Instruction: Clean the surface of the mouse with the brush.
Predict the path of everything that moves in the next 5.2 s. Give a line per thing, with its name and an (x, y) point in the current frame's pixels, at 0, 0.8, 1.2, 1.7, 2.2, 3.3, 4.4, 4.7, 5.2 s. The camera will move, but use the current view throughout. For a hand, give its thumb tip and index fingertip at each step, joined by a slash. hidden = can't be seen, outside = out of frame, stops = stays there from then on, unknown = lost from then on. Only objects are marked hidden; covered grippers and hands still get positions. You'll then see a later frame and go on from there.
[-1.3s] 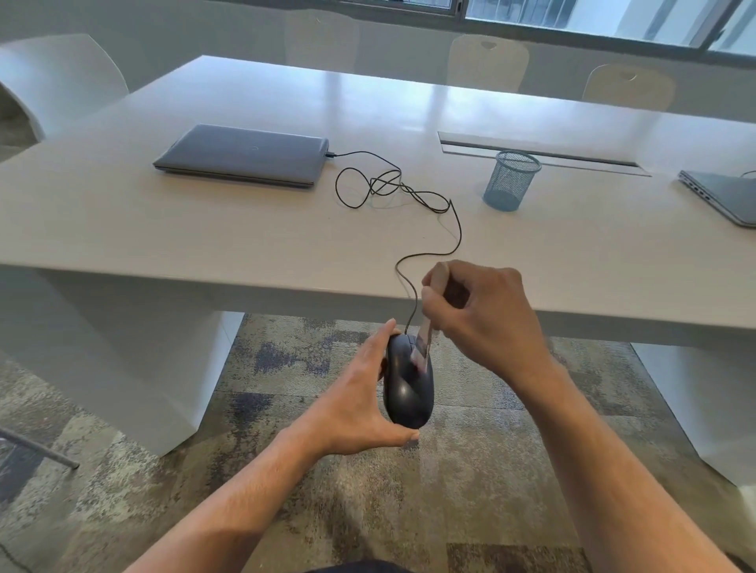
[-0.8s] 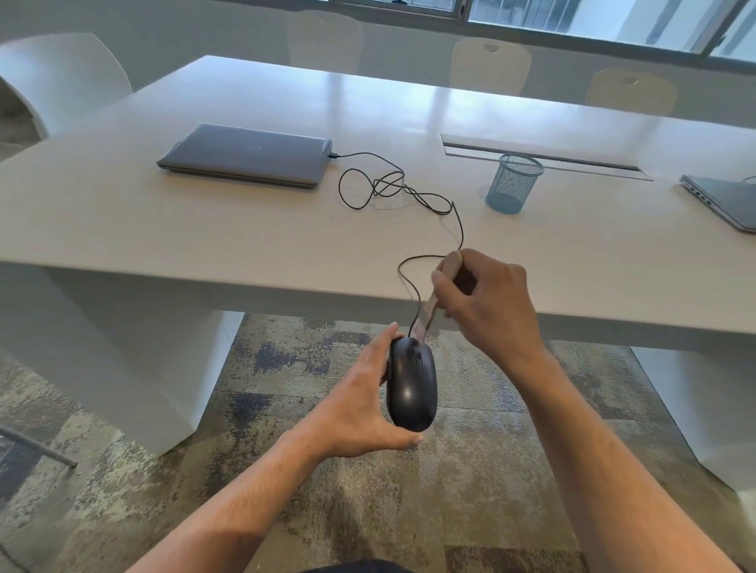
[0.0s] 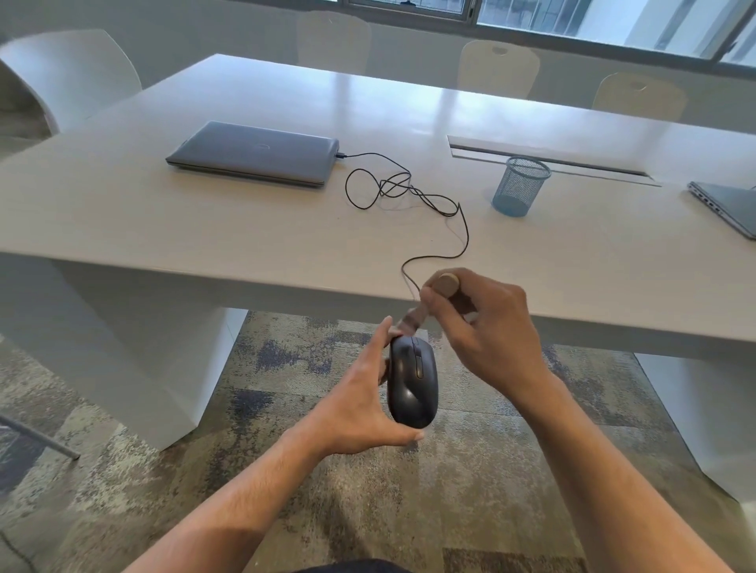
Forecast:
black wired mouse: (412, 382) (412, 393) (406, 383) (387, 367) (385, 363) (393, 364) (407, 393) stops
wooden brush with pink-tipped bristles: (421, 311) (400, 349) (429, 342) (476, 336) (470, 329) (467, 363) (491, 305) (476, 305) (461, 306)
left hand: (425, 436)/(394, 315) (420, 440)/(388, 313) (414, 438)/(382, 315) (401, 430)/(374, 323) (397, 416)/(384, 329) (411, 425)/(379, 319) (411, 456)/(392, 330) stops
right hand: (425, 291)/(426, 294) (396, 340)/(396, 341) (433, 312)/(434, 323) (498, 310)/(486, 315) (496, 306)/(491, 314) (497, 330)/(488, 336) (503, 281)/(503, 291) (485, 283)/(485, 292) (476, 275)/(478, 286)

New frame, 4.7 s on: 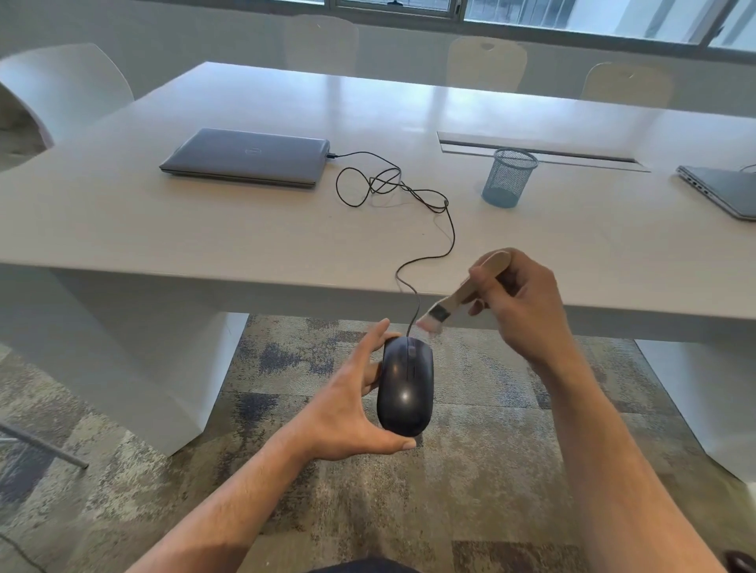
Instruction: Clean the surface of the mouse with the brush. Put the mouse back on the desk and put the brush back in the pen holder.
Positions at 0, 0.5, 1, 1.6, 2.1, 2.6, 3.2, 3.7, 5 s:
black wired mouse: (405, 386) (405, 384) (406, 380) (402, 381) (400, 377) (393, 352) (387, 323) (408, 256) (428, 220)
wooden brush with pink-tipped bristles: (464, 292) (449, 293) (416, 317) (441, 290) (455, 297) (423, 345) (496, 286) (534, 237) (561, 145)
left hand: (410, 446)/(390, 324) (408, 444)/(389, 322) (410, 440)/(386, 318) (405, 444)/(381, 318) (407, 436)/(378, 312) (400, 408)/(374, 297) (401, 375)/(376, 270) (418, 301)/(402, 215) (434, 250)/(426, 186)
right hand: (472, 270)/(472, 278) (462, 262)/(464, 273) (418, 281)/(422, 294) (448, 263)/(449, 272) (453, 283)/(455, 284) (431, 322)/(431, 326) (521, 263)/(515, 267) (559, 219)/(554, 222) (576, 133)/(574, 138)

